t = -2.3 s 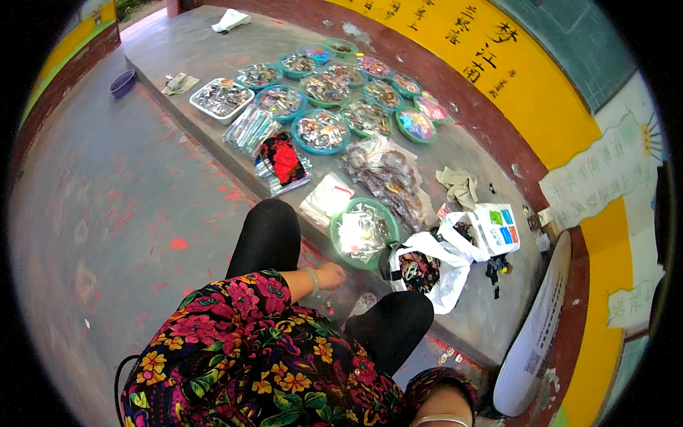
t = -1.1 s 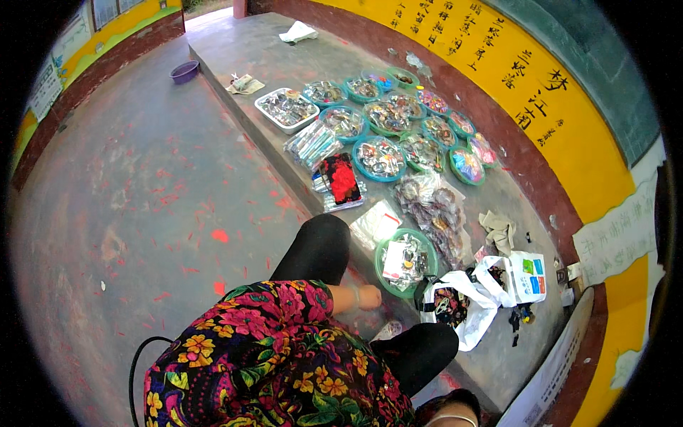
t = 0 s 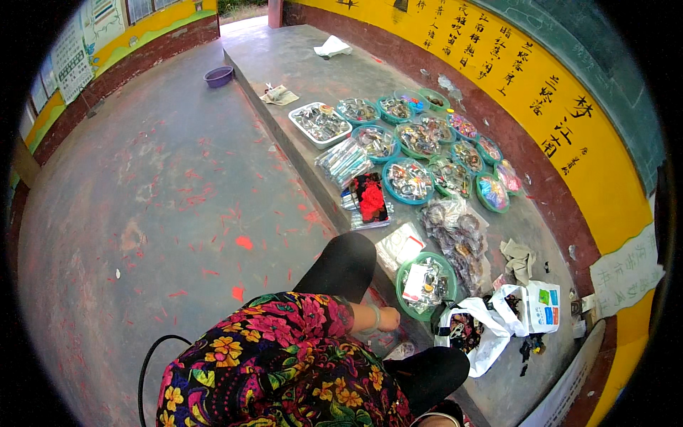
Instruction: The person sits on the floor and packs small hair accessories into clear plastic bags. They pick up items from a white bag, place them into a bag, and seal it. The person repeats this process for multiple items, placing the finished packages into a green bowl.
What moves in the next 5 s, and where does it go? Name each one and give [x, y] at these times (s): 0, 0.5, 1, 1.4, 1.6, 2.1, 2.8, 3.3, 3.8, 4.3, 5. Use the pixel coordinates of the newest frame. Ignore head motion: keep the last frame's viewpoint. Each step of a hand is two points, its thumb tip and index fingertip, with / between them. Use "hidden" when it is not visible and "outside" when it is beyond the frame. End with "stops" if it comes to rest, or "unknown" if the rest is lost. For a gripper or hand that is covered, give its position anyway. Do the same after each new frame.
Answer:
stack of small clear bags with a red strip: [414, 282] [414, 282] [414, 282] [414, 282] [414, 282] [414, 282] [414, 282] [414, 282] [415, 280] [429, 279] [414, 320]
left hand: [394, 327]/[392, 328] [394, 329]/[392, 329] [395, 330]/[393, 331] [395, 329]/[391, 331] [394, 329]/[391, 329] [392, 330]/[390, 330] [399, 319]/[397, 323] [404, 282]/[401, 278] [411, 282]/[405, 277] [423, 279]/[422, 280] [417, 316]/[421, 315]
right hand: outside outside outside outside outside outside [424, 337]/[430, 342] [396, 343]/[397, 344] [395, 342]/[394, 342] [419, 319]/[422, 317] [428, 311]/[425, 314]

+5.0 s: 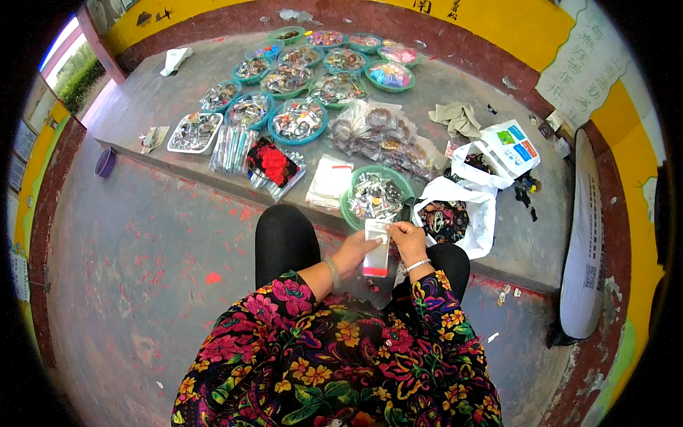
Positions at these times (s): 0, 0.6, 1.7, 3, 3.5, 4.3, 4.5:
stack of small clear bags with a red strip: [376, 248] [373, 248] [370, 244] [375, 247] [358, 219] [349, 202] [349, 202]
single clear plastic bag: hidden hidden hidden [402, 221] [398, 217] [384, 212] [378, 216]
left hand: [379, 240]/[384, 235] [377, 238]/[380, 233] [377, 241]/[380, 231] [381, 248]/[384, 237] [358, 222]/[360, 214] [377, 206]/[382, 205] [371, 217]/[373, 217]
right hand: [388, 226]/[389, 231] [384, 232]/[386, 232] [383, 235]/[385, 234] [419, 218]/[418, 218] [418, 217]/[416, 220] [392, 223]/[392, 222] [385, 228]/[382, 223]

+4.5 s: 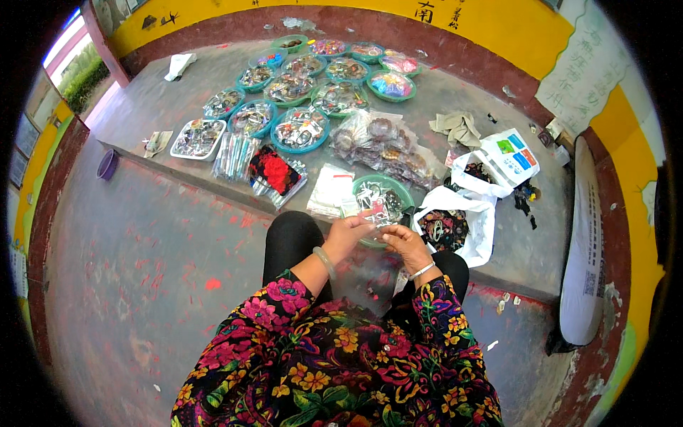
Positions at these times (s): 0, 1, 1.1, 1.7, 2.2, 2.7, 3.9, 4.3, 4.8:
single clear plastic bag: [378, 225] [379, 244] [379, 244] [376, 242] [381, 242] [379, 242] [388, 235] [382, 239] [375, 253]
left hand: [371, 226]/[373, 226] [377, 240]/[379, 238] [378, 241]/[380, 238] [373, 236]/[374, 235] [375, 236]/[378, 238] [375, 239]/[375, 243] [380, 248]/[381, 248] [377, 239]/[381, 240] [372, 254]/[372, 251]
right hand: [385, 237]/[382, 232] [384, 246]/[386, 247] [383, 246]/[387, 247] [382, 248]/[384, 246] [388, 241]/[385, 242] [385, 244]/[383, 241] [390, 242]/[392, 241] [381, 251]/[385, 250] [379, 258]/[381, 253]

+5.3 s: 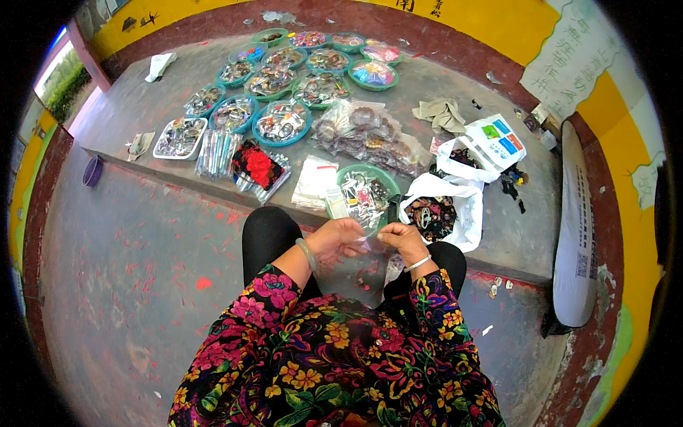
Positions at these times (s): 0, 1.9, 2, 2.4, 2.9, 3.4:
single clear plastic bag: [368, 242] [355, 241] [355, 241] [358, 247] stops
right hand: [380, 235]/[381, 235] [369, 248]/[364, 240] [367, 248]/[363, 241] [366, 254]/[365, 251] stops

